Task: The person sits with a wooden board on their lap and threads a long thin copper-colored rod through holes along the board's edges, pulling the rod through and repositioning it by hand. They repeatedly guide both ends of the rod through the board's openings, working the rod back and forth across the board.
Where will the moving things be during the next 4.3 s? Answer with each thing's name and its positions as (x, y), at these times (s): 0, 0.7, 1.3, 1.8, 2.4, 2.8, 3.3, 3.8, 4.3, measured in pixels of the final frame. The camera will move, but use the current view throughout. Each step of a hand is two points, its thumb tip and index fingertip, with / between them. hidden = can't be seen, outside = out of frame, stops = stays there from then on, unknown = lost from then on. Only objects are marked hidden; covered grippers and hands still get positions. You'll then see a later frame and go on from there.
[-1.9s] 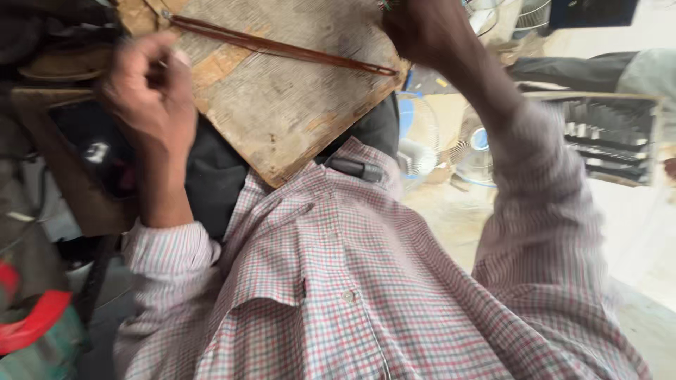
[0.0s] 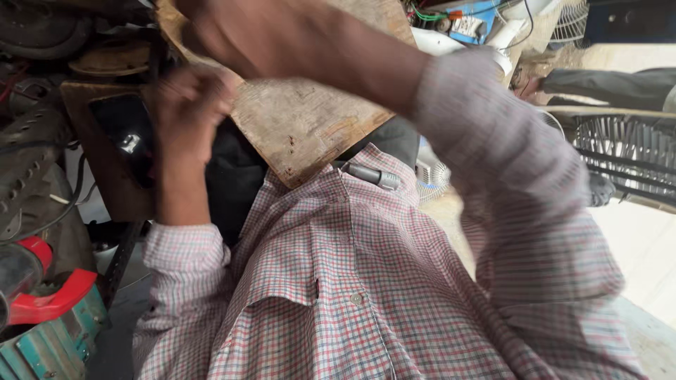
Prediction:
copper wire coil: hidden (311, 50) (313, 51) (315, 52) (306, 54) (298, 53) (280, 57) (290, 58) (304, 53)
left hand: (234, 84)/(227, 89) (277, 72)/(270, 62) (203, 69)/(200, 70) (222, 68)/(213, 61) (337, 157)/(341, 146) (369, 187)/(372, 194) (400, 200)/(403, 200) (368, 157)/(377, 147) (340, 142)/(342, 134)
right hand: (223, 50)/(243, 53) (442, 81)/(438, 81) (190, 56)/(216, 49) (426, 30)/(432, 33) (339, 167)/(360, 169) (393, 150)/(396, 148) (411, 93)/(405, 96) (421, 121)/(421, 111) (390, 190)/(388, 182)

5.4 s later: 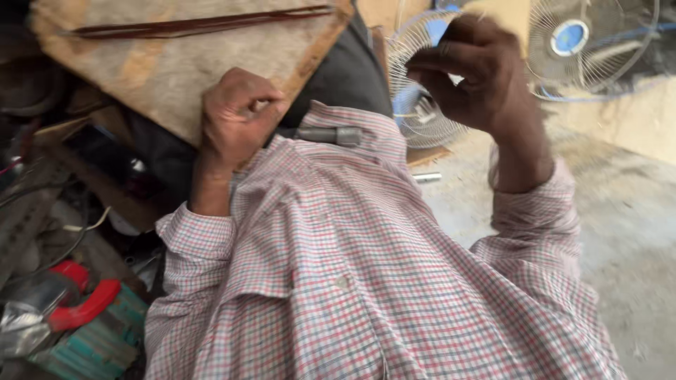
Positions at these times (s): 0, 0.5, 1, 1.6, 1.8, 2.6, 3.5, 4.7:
wooden board: (190, 26) (190, 26) (190, 26) (197, 14) (158, 14) (195, 28) (249, 28) (166, 29)
copper wire coil: (203, 24) (221, 14) (236, 6) (211, 30) (185, 43) (262, 43) (253, 46) (242, 50)
left hand: (281, 103)/(274, 96) (117, 44)/(102, 46) (45, 12)/(29, 6) outside outside (61, 103)/(29, 79) (46, 135)/(36, 144) (224, 153)/(177, 101)

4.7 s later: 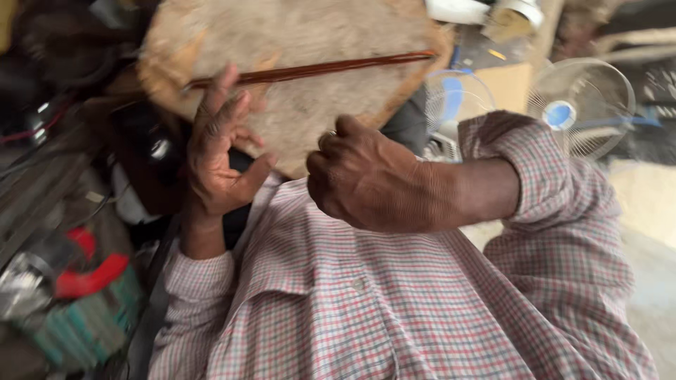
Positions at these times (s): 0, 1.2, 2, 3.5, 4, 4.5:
copper wire coil: (312, 70) (309, 57) (307, 55) (310, 54) (209, 63) (310, 60)
left hand: (272, 149)/(249, 99) (147, 130)/(136, 126) (312, 158)/(317, 139) (338, 150)/(343, 129) (170, 62)/(156, 53) (151, 96)/(140, 88)
right hand: (330, 195)/(347, 184) outside/(467, 2) (312, 156)/(314, 137) (361, 167)/(357, 153) (198, 24)/(218, 14) (474, 28)/(479, 20)

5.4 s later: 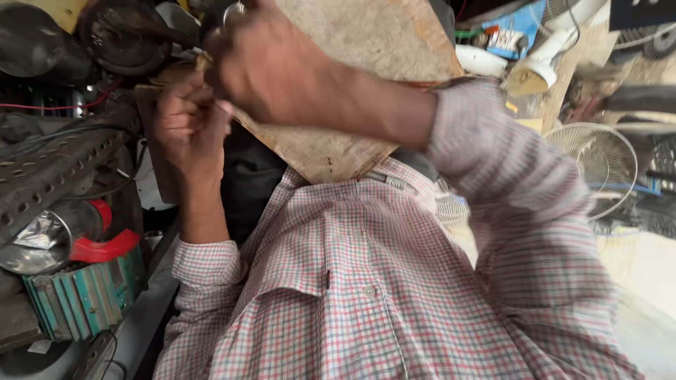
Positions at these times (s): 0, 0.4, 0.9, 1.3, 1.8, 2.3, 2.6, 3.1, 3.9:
copper wire coil: (412, 84) (347, 82) (338, 84) (339, 85) (343, 80) hidden hidden hidden (349, 74)
left hand: (227, 97)/(203, 72) (202, 87)/(188, 75) (320, 141)/(314, 119) (337, 178)/(321, 104) (284, 130)/(256, 81) (302, 101)/(306, 109) (267, 92)/(261, 105) (263, 88)/(240, 77) (254, 84)/(248, 94)
right hand: (224, 88)/(234, 84) (422, 20)/(443, 22) (396, 186)/(400, 188) (306, 188)/(335, 192) (302, 171)/(282, 166) (266, 84)/(255, 84) (236, 75)/(227, 63) (213, 89)/(205, 75) outside

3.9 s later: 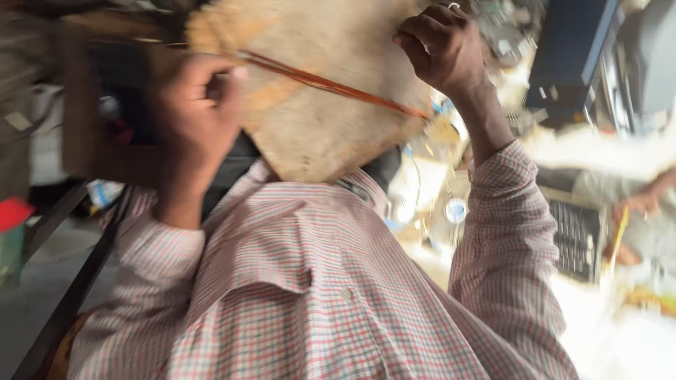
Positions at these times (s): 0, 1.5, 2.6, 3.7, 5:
copper wire coil: (333, 87) (332, 101) (332, 100) (414, 115) (343, 89)
left hand: (240, 67)/(230, 75) (288, 154)/(298, 144) (296, 122)/(293, 110) (219, 83)/(219, 77) (230, 76)/(230, 57)
right hand: (402, 35)/(409, 38) (365, 169)/(377, 168) (406, 151)/(409, 157) unknown

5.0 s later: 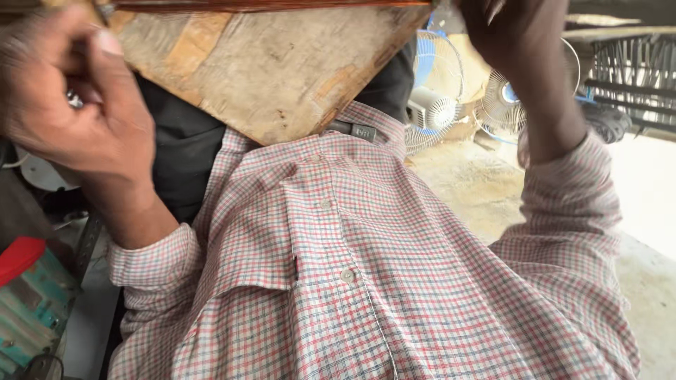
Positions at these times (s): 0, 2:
left hand: (108, 46)/(89, 21) (108, 61)/(104, 52)

